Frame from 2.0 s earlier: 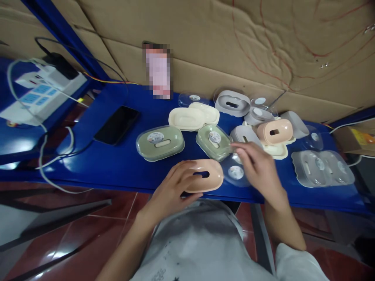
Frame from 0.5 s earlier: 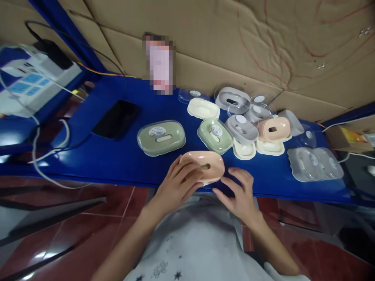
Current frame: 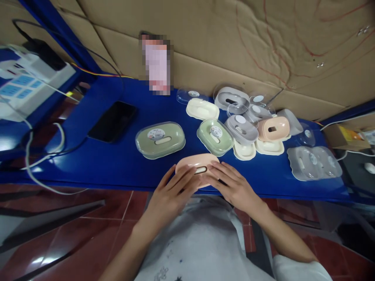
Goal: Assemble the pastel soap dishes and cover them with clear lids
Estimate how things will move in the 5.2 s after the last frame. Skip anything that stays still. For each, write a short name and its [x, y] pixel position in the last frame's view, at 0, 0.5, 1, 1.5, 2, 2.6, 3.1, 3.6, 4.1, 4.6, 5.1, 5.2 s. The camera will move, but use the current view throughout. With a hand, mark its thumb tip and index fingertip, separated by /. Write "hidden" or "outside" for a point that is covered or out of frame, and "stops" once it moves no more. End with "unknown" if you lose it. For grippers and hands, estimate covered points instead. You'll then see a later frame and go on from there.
peach soap dish: [198, 169] [196, 169] [195, 166] [193, 164] [192, 164] [172, 138] stops
clear lid with sticker: [192, 96] [190, 96] [201, 135] [194, 163] [193, 162] [173, 135] stops
cream soap dish base: [244, 149] [244, 149] [244, 149] [244, 149] [244, 149] [245, 166] [208, 178] [214, 179] hidden hidden hidden hidden
gray soap dish: [241, 130] [241, 130] [241, 130] [241, 130] [241, 130] [241, 130] [245, 135] [234, 176] [212, 173] stops
clear lid with sticker: [241, 125] [241, 125] [241, 125] [241, 125] [241, 125] [241, 125] [241, 125] [241, 125] [241, 125] [241, 125] [222, 172] [214, 172]
left hand: [191, 187]/[203, 177] [186, 185]/[193, 174] [185, 180]/[179, 162] [188, 182]/[186, 162] [185, 181]/[184, 164] [203, 183]/[213, 173] [200, 191]/[205, 184] [208, 189]/[215, 175] [199, 187]/[204, 181] [200, 186]/[205, 180] [201, 188]/[201, 169] [201, 188]/[201, 169]
right hand: [218, 184]/[203, 179] [195, 111]/[194, 91] [214, 149]/[205, 129] [205, 178]/[196, 164] [207, 180]/[200, 165] [249, 187]/[243, 179] [242, 152]/[242, 142] [243, 198]/[237, 189] [233, 181]/[231, 169] [269, 166]/[271, 154] [239, 189]/[234, 172] [229, 190]/[222, 175]

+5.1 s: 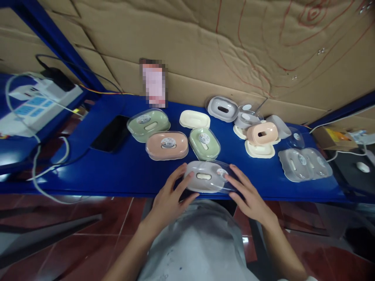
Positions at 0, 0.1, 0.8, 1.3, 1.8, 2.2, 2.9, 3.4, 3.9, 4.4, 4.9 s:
gray soap dish: [203, 176] [202, 176] [190, 173] [185, 173] [185, 173] [181, 166] [182, 156] stops
clear lid with sticker: [214, 176] [206, 175] [191, 170] [186, 172] [185, 171] [181, 164] [183, 153] stops
cream soap dish base: [195, 120] [195, 120] [195, 120] [195, 120] [195, 120] [190, 117] [215, 173] [211, 179] [210, 178] [210, 185] hidden
gray soap dish: [223, 108] [223, 108] [223, 108] [223, 108] [223, 108] [223, 108] [223, 108] [225, 113] [239, 169] [210, 177] [210, 176]
left hand: [194, 192]/[193, 173] [195, 192]/[193, 172] [188, 188]/[185, 170] [184, 188]/[180, 170] [182, 186]/[180, 169] [179, 179]/[172, 166] [202, 196]/[208, 184] [202, 194]/[205, 189] [201, 192]/[203, 190] [200, 193]/[208, 179] [201, 191]/[205, 178]
right hand: [231, 191]/[225, 174] [222, 193]/[214, 178] [204, 191]/[194, 174] [201, 190]/[188, 176] [201, 189]/[191, 174] [186, 126]/[188, 122] [213, 190]/[212, 188] [239, 106]/[235, 98] [245, 182]/[241, 170] [221, 190]/[207, 186] [231, 153]/[223, 142]

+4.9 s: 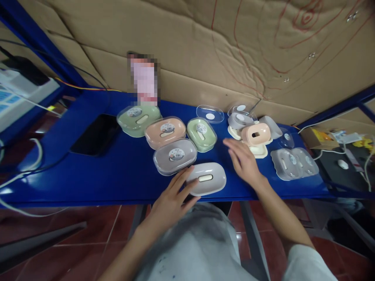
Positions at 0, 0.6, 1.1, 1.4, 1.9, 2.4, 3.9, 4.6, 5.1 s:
gray soap dish: [175, 156] [175, 156] [175, 156] [175, 156] [175, 157] [203, 129] stops
clear lid with sticker: [176, 154] [176, 154] [176, 154] [176, 154] [176, 155] [203, 125] stops
gray soap dish: [206, 178] [207, 181] [208, 182] [207, 181] [206, 186] [200, 155] [195, 149] stops
clear lid with sticker: [210, 114] [233, 158] [232, 172] [210, 182] [207, 185] [203, 153] [197, 146] stops
cream soap dish base: [257, 151] [257, 151] [257, 151] [257, 151] [257, 151] [257, 151] [209, 182] hidden hidden
peach soap dish: [255, 134] [255, 134] [255, 134] [255, 134] [255, 134] [255, 134] [243, 168] [211, 182] [211, 182]
clear lid with sticker: [241, 119] [241, 119] [241, 119] [241, 119] [241, 119] [241, 119] [241, 119] [244, 120] [258, 162]
left hand: [196, 194]/[200, 181] [195, 196]/[201, 183] [195, 196]/[196, 171] [195, 196]/[195, 169] [171, 173]/[170, 161] [176, 159]/[180, 142] [201, 196]/[204, 180] [199, 195]/[208, 181] [200, 196]/[207, 183]
right hand: [227, 154]/[219, 143] [252, 148]/[247, 142] [233, 182]/[227, 167] [211, 198]/[200, 189] [209, 203]/[200, 195] [204, 169]/[196, 156] [240, 183]/[237, 171] [244, 132]/[244, 125] [272, 154]/[264, 147]

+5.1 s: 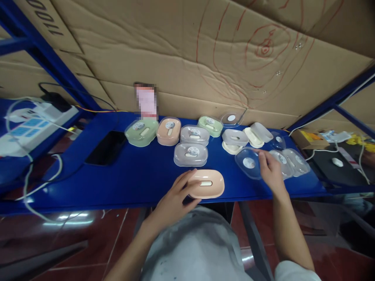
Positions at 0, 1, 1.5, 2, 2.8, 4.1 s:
peach soap dish: [206, 183] [202, 182] [201, 185] [191, 134] [189, 129] [189, 129]
clear lid with sticker: [249, 163] [203, 178] [201, 182] [192, 130] [188, 124] [188, 124]
gray soap dish: [235, 138] [235, 138] [235, 138] [235, 138] [215, 176] [203, 181]
left hand: [197, 197]/[202, 184] [197, 197]/[195, 171] [197, 197]/[195, 171] [195, 197]/[195, 173] [205, 205]/[207, 184] [196, 201]/[202, 191]
right hand: [258, 154]/[252, 149] [204, 198]/[200, 176] [208, 199]/[195, 178] [192, 147]/[188, 126] [223, 194]/[216, 185] [220, 185]/[212, 174]

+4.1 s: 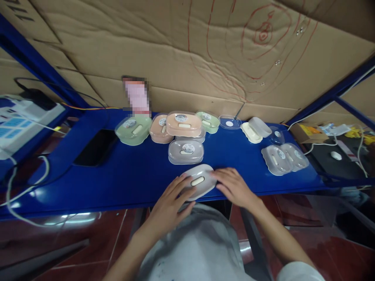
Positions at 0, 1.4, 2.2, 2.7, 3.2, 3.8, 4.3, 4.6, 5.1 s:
gray soap dish: [197, 181] [197, 185] [196, 188] [195, 186] [196, 186] [196, 186] [232, 153] [231, 132] [231, 132]
clear lid with sticker: [230, 123] [231, 168] [198, 185] [198, 184] [199, 183] [198, 183] [234, 151] [231, 129] [231, 129]
cream soap dish base: [251, 133] [251, 133] [251, 133] [251, 133] [251, 133] [251, 133] [251, 133] [248, 129] [225, 166]
left hand: [192, 200]/[198, 190] [192, 201]/[193, 180] [193, 204]/[190, 175] [192, 202]/[192, 177] [193, 204]/[192, 176] [192, 204]/[192, 175] [189, 196]/[192, 176] [189, 194]/[194, 182] [193, 198]/[200, 181]
right hand: [216, 183]/[208, 172] [235, 181]/[233, 166] [207, 199]/[197, 188] [209, 196]/[198, 186] [210, 196]/[197, 189] [206, 199]/[194, 192] [232, 165]/[232, 152] [243, 135]/[248, 125] [235, 184]/[221, 173]

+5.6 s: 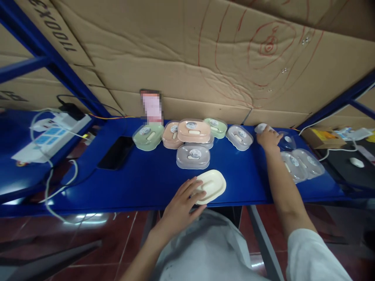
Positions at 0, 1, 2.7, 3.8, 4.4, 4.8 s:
peach soap dish: [194, 131] [194, 131] [194, 131] [194, 131] [203, 124] [205, 121]
clear lid with sticker: [193, 126] [193, 126] [193, 126] [193, 126] [200, 120] [202, 119]
gray soap dish: [263, 130] [203, 182] [208, 187] [211, 180] stops
clear lid with sticker: [287, 142] [287, 142] hidden [212, 177] stops
left hand: [203, 203]/[207, 195] [198, 203]/[201, 180] [197, 200]/[204, 185] [205, 189]/[207, 177] [193, 130]/[193, 130] [197, 139]/[200, 131]
right hand: [258, 125]/[259, 123] [206, 197]/[196, 189] unknown

